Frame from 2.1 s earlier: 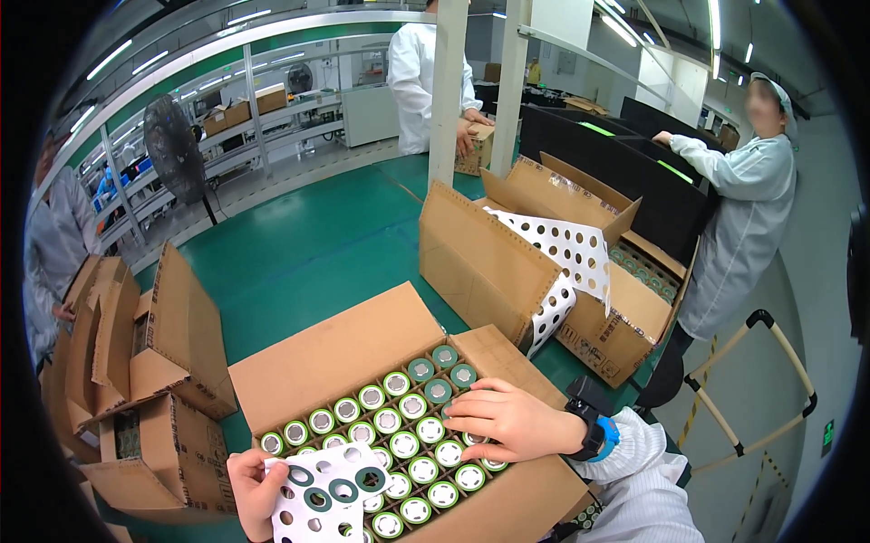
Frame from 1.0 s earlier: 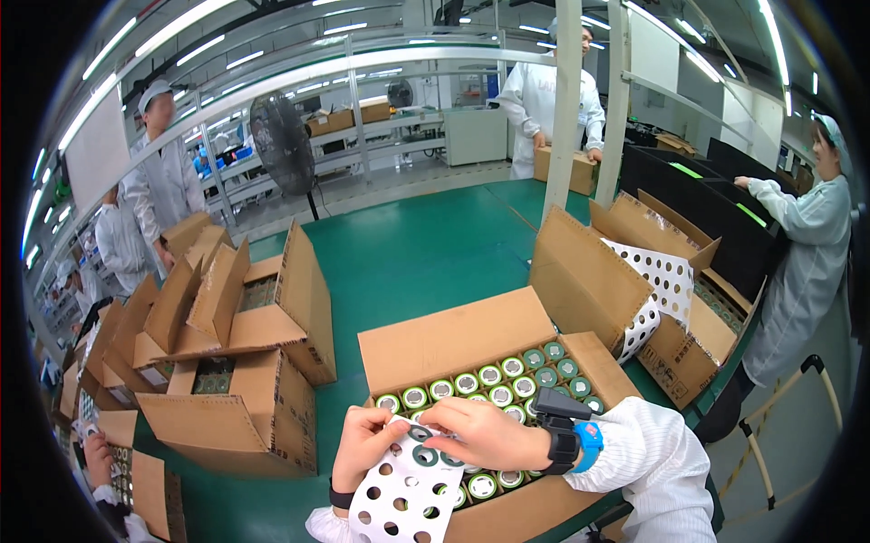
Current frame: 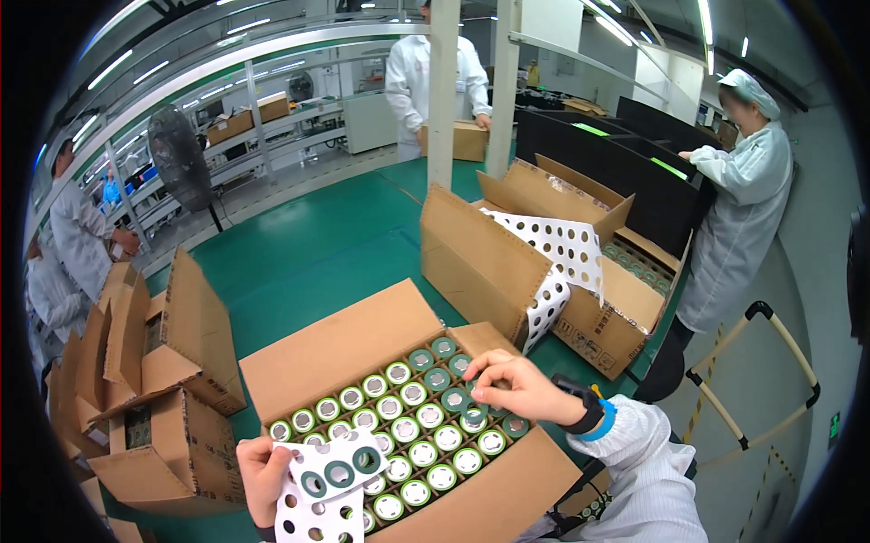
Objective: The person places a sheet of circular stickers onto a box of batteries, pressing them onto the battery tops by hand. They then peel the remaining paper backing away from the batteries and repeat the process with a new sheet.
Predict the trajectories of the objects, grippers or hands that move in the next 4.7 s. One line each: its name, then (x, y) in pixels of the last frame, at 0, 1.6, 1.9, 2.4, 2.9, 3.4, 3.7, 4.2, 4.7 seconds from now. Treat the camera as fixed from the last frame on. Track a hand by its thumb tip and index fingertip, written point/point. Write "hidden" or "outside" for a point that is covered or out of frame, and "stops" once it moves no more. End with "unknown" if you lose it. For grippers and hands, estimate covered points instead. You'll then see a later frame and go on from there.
white sticker backing sheet: (322, 502) (321, 503) (319, 502) (321, 502) (322, 502) (330, 477) (349, 436) (339, 440) (329, 444)
green ring sticker: (366, 460) (358, 476) (356, 475) (362, 471) (366, 464) (369, 464) (365, 460) (358, 454) (351, 448)
green ring sticker: (339, 474) (329, 490) (327, 487) (333, 484) (337, 477) (342, 477) hidden hidden hidden
left hand: (286, 446)/(287, 461) (277, 453)/(283, 469) (276, 451)/(283, 465) (279, 450)/(287, 465) (283, 446)/(291, 458) (289, 449)/(288, 470) (283, 449)/(281, 467) (286, 416)/(286, 429) (282, 441)/(279, 459)
right hand: (474, 397)/(479, 399) (476, 413)/(489, 414) (475, 413)/(487, 411) (478, 415)/(479, 404) (472, 427)/(472, 422) (472, 437)/(478, 431) (470, 438)/(478, 436) (457, 438)/(474, 436) (462, 423)/(466, 421)

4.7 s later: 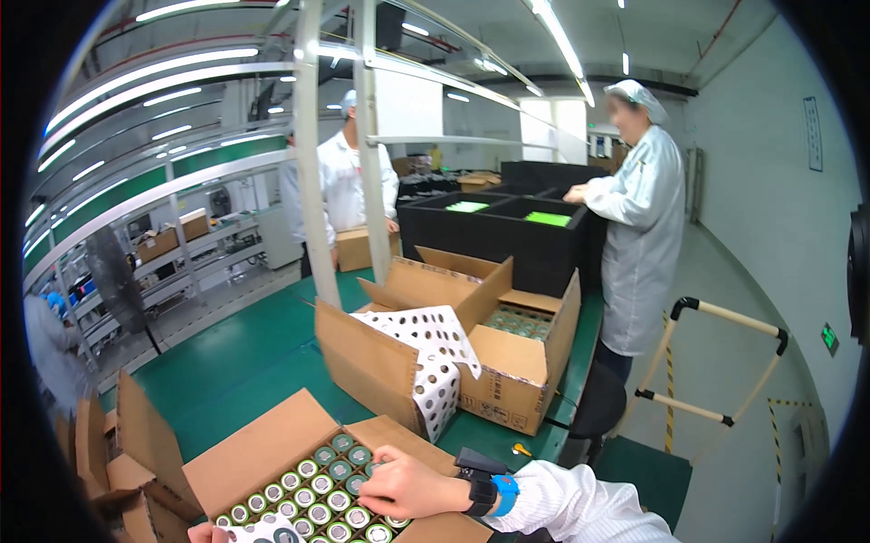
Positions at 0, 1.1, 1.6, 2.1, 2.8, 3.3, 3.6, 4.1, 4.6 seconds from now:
white sticker backing sheet: (265, 533) outside outside outside outside outside outside outside outside
green ring sticker: (285, 536) (282, 522) (286, 522) (281, 507) (288, 522) (341, 510) (388, 507) (398, 519) (398, 519)
green ring sticker: hidden (262, 534) (270, 538) (277, 524) (282, 534) (281, 542) outside outside outside
left hand: (225, 530)/outside (214, 517)/(228, 528) (217, 523)/(230, 531) (251, 537)/(241, 516) (254, 534)/(252, 531) (254, 540)/(252, 538) (246, 542)/(243, 539) outside outside
right hand: (365, 504)/(371, 501) (378, 499)/(386, 499) outside/(247, 497) (274, 514)/(259, 488) (285, 508)/(284, 503) (351, 501)/(353, 497) (388, 495)/(397, 494) (393, 508)/(404, 507) (394, 508)/(405, 506)

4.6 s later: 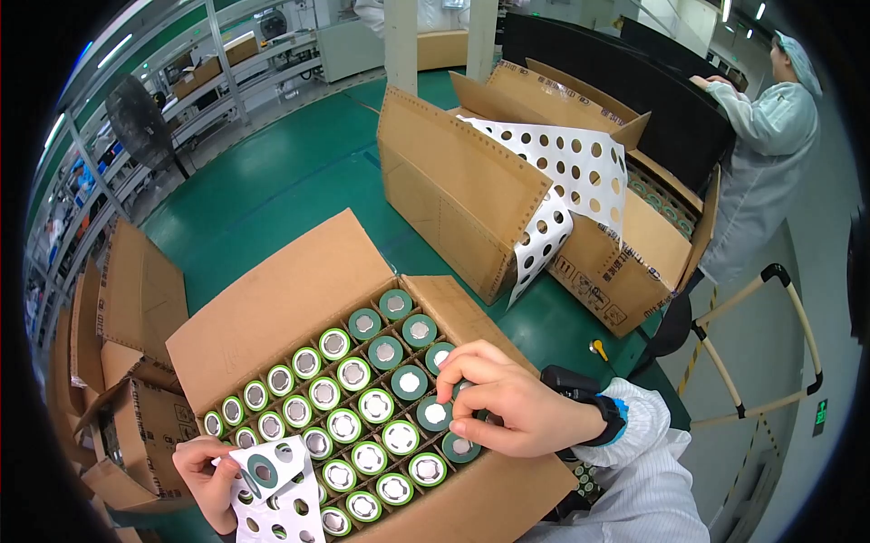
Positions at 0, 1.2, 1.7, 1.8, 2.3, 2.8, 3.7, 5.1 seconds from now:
white sticker backing sheet: (279, 505) (279, 505) (278, 506) (279, 506) (279, 506) (279, 508) (297, 510) (287, 505)
green ring sticker: (262, 471) (259, 474) (261, 473) (262, 473) (261, 475) (264, 469) (284, 434) (426, 459)
green ring sticker: (250, 483) (247, 485) (249, 485) (250, 485) (251, 487) (251, 483) (268, 453) (265, 456)
left hand: (232, 461)/(222, 452) (227, 460)/(217, 452) (233, 466)/(219, 453) (231, 463)/(219, 451) (233, 465)/(221, 452) (231, 458)/(225, 452) (252, 438)/(252, 438) (243, 439)/(244, 447)
right hand: (459, 429)/(476, 428) (456, 432)/(472, 426) (460, 433)/(476, 427) (460, 429)/(478, 426) (458, 434)/(476, 429) (453, 430)/(458, 408) (485, 477)/(465, 463) (418, 443)/(427, 434)

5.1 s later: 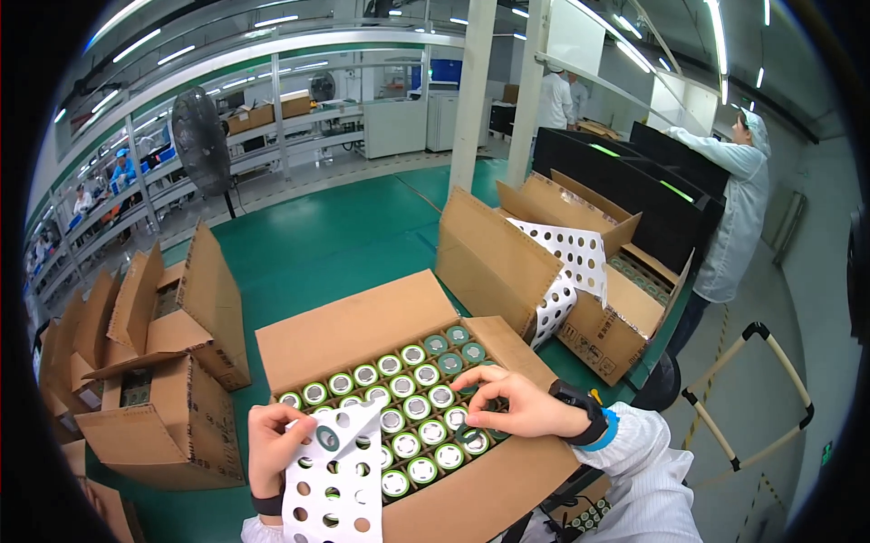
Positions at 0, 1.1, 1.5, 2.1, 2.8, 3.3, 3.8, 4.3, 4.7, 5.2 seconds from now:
white sticker backing sheet: (334, 485) (333, 483) (332, 482) (333, 482) (333, 483) (333, 482) (334, 470) (334, 451) (335, 490) (322, 500)
green ring sticker: (328, 438) (316, 448) (316, 449) (315, 450) (319, 448) (321, 444) (321, 444) (317, 437) (335, 428) (337, 422)
left hand: (312, 420)/(309, 428) (300, 425)/(296, 436) (301, 427)/(294, 436) (299, 428)/(294, 437) (301, 426)/(296, 436) (303, 424)/(300, 434) (304, 427)/(302, 435) (305, 421)/(302, 428) (318, 415)/(317, 425) (326, 430)/(323, 426)
right hand: (469, 424)/(474, 421) (470, 433)/(483, 431) (471, 435)/(483, 432) (473, 437)/(487, 432) (474, 437)/(492, 433) (488, 452)/(482, 435) (480, 468)/(472, 452) (479, 463)/(475, 457) (362, 448)/(347, 418) (340, 427)/(338, 412)

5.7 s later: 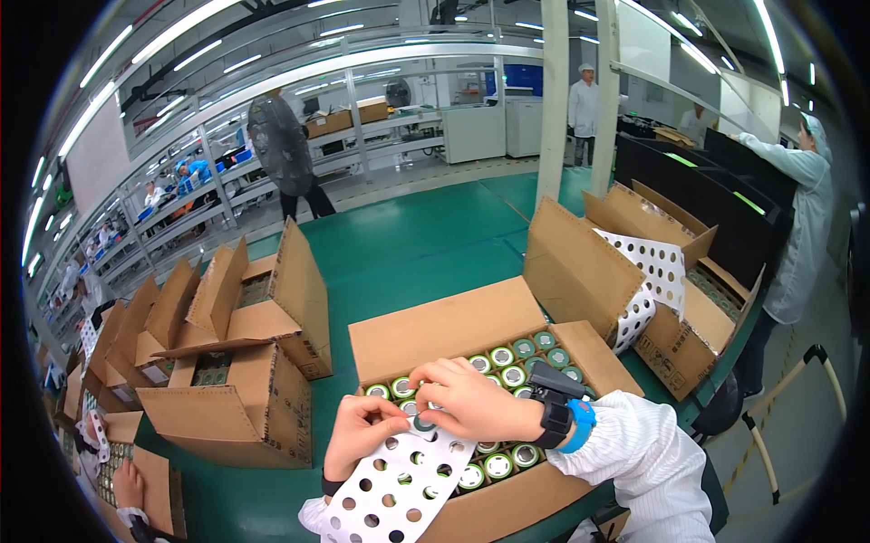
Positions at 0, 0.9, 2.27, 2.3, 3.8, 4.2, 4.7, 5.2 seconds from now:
white sticker backing sheet: (398, 489) (405, 465) (413, 461) (413, 461) (411, 468) (386, 502) (320, 487) (342, 495)
green ring sticker: (424, 421) (525, 426) (533, 435) (533, 435) (535, 434) hidden hidden hidden
left hand: (408, 423)/(403, 419) (389, 421)/(383, 420) (393, 428)/(384, 423) (393, 428)/(384, 423) (393, 432)/(388, 428) (388, 406)/(388, 403) (248, 442)/(253, 435) (280, 451)/(271, 444)
right hand: (427, 416)/(429, 410) (537, 407)/(544, 407) (539, 413)/(546, 413) (539, 414)/(546, 413) (538, 416)/(542, 403) (544, 413)/(543, 405) (543, 435)/(534, 421) (549, 451)/(531, 423)

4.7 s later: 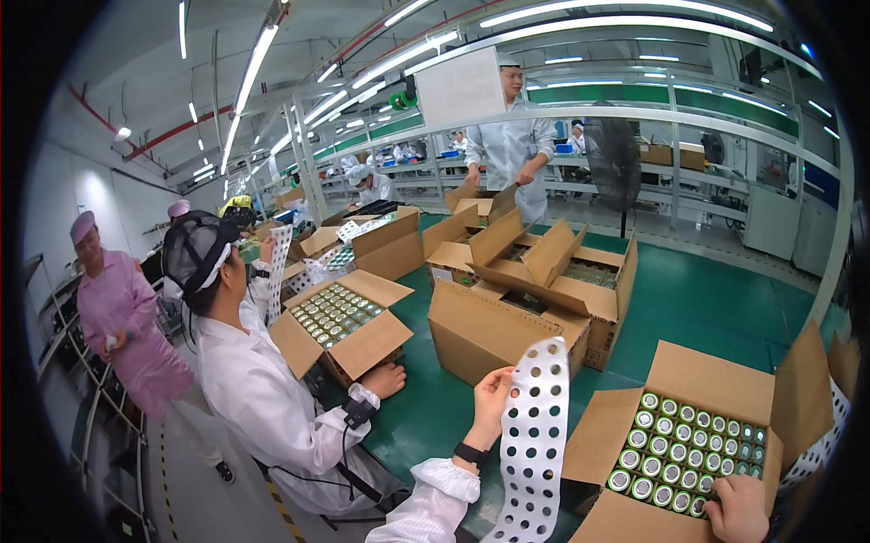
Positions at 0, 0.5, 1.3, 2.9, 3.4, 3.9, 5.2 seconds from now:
white sticker backing sheet: (534, 441) (548, 458) (711, 474) hidden hidden hidden hidden
left hand: (515, 374)/(520, 372) (535, 396)/(532, 387) (578, 528)/(591, 491) (407, 419)/(400, 409) (428, 432)/(421, 424) (517, 491)/(510, 476) (443, 518)/(440, 497)
right hand: (717, 502)/(720, 488) (706, 520)/(716, 489) (760, 481)/(780, 445) (761, 489)/(762, 477) unknown

